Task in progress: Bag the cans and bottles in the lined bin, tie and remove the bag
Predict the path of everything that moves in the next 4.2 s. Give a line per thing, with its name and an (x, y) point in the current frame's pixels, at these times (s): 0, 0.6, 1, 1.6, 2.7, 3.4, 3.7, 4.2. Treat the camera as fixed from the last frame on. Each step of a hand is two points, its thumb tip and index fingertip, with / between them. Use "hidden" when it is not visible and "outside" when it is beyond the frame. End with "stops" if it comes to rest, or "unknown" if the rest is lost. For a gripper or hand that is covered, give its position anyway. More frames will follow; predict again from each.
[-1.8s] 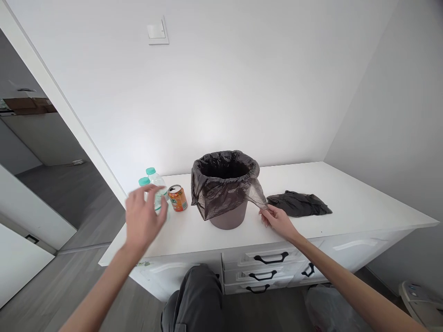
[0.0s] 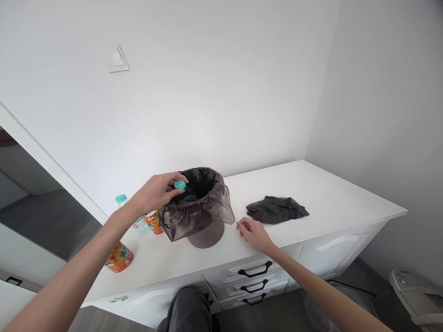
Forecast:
clear plastic bottle with teal cap: (186, 193) (178, 205) stops
clear plastic bottle with teal cap: (136, 219) (136, 219) (136, 219) hidden (193, 207) stops
left hand: (187, 188)/(187, 182) (168, 175)/(177, 176) (145, 185)/(151, 185) unknown

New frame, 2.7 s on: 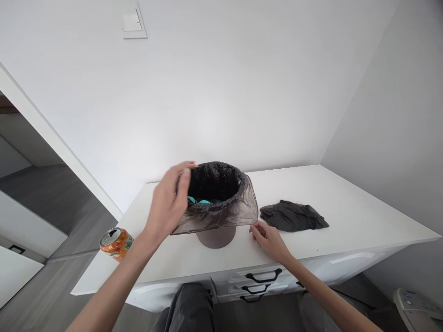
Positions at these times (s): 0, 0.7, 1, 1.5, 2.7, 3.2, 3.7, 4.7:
orange soda can: (161, 213) (161, 213) (160, 209) (157, 211) (228, 193) stops
orange soda can: (118, 244) (118, 244) (118, 244) (118, 244) (118, 244) (124, 246) (150, 229) (209, 191)
left hand: (191, 177)/(199, 169) (168, 208)/(153, 193) (167, 212)/(159, 198) (164, 212)/(155, 201) (163, 185)/(153, 170) (134, 231)/(120, 223) unknown

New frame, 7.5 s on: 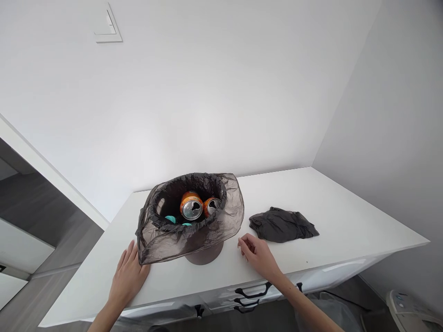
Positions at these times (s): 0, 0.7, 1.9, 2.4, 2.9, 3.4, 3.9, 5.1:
translucent dark bin liner: (190, 218) (188, 219) (185, 217) (180, 198) (169, 214) (166, 217) (167, 215) (177, 215)
left hand: (147, 257)/(147, 242) (152, 188)/(146, 185) (134, 259)/(140, 226) (131, 173)/(155, 172) (108, 173)/(117, 195) (157, 177)/(167, 179) (133, 171)/(146, 195) (185, 204)/(168, 202)
right hand: (239, 240)/(241, 250) (217, 188)/(224, 180) (250, 305)/(223, 247) (216, 184)/(214, 181) (197, 162)/(202, 173) (154, 202)/(171, 210) (171, 177)/(174, 177) (168, 168)/(169, 189)

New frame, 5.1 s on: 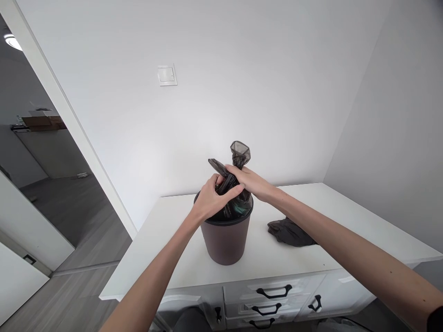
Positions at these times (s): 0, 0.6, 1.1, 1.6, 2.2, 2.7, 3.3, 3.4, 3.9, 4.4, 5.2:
translucent dark bin liner: (232, 196) (230, 199) (230, 196) (226, 198) (223, 205) (223, 205) (226, 184) (236, 163) (293, 179) (287, 195) (271, 191)
left hand: (237, 190)/(222, 190) (225, 188)/(229, 191) (224, 186)/(224, 195) (224, 169)/(232, 184) (211, 181)/(213, 185) (218, 173)/(218, 183) (174, 193)/(180, 196) (171, 208)/(177, 210) (170, 251)/(171, 257) stops
right hand: (225, 166)/(223, 181) (232, 170)/(233, 188) (240, 181)/(241, 179) (237, 180)/(230, 182) (243, 202)/(237, 210) (235, 206)/(235, 202) (233, 156)/(240, 161) (254, 134)/(261, 141) (294, 161)/(297, 164) (275, 196)/(276, 197) (282, 243)/(285, 228)

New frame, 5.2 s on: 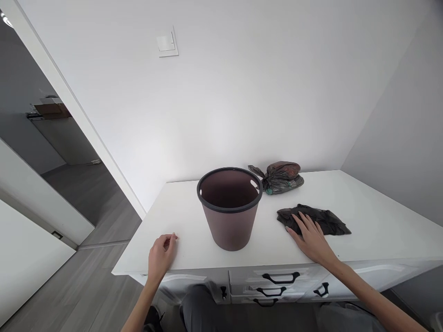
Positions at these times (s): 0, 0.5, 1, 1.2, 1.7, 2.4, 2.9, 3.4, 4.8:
crumpled black plastic bag: (314, 220) (314, 220) (314, 220) (314, 220) (314, 220) (314, 220) (314, 220) (312, 218) (291, 216)
left hand: (175, 236)/(177, 241) (176, 234)/(177, 239) (176, 233)/(177, 239) (176, 234)/(176, 240) (176, 234)/(176, 240) (176, 235)/(176, 240) (176, 234)/(176, 239) (177, 234)/(176, 239) (194, 235)/(193, 244)
right hand: (290, 230)/(293, 215) (290, 230)/(292, 217) (272, 182)/(269, 171) (268, 178)/(266, 174) (268, 182)/(270, 183) (273, 185)/(276, 186) (277, 182)/(274, 179) (287, 216)/(280, 207) (308, 189)/(293, 190)

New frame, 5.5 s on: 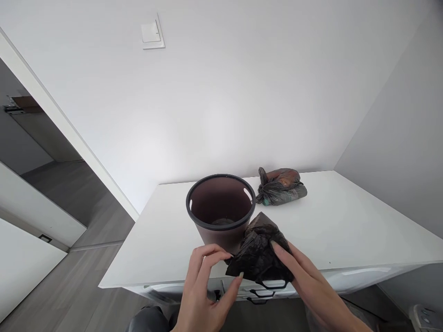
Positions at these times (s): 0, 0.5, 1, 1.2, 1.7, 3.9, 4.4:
crumpled black plastic bag: (262, 253) (241, 268) (216, 277) (217, 296) (230, 281) (175, 282) (194, 222)
left hand: (235, 277)/(231, 257) (194, 288)/(201, 299) (165, 276)/(169, 275) (169, 274)/(165, 270) (159, 275)/(171, 273) unknown
right hand: (277, 243)/(268, 233) (275, 256)/(268, 238) (257, 292)/(251, 263) outside/(236, 284) (255, 290)/(247, 258) (265, 235)/(270, 226) unknown

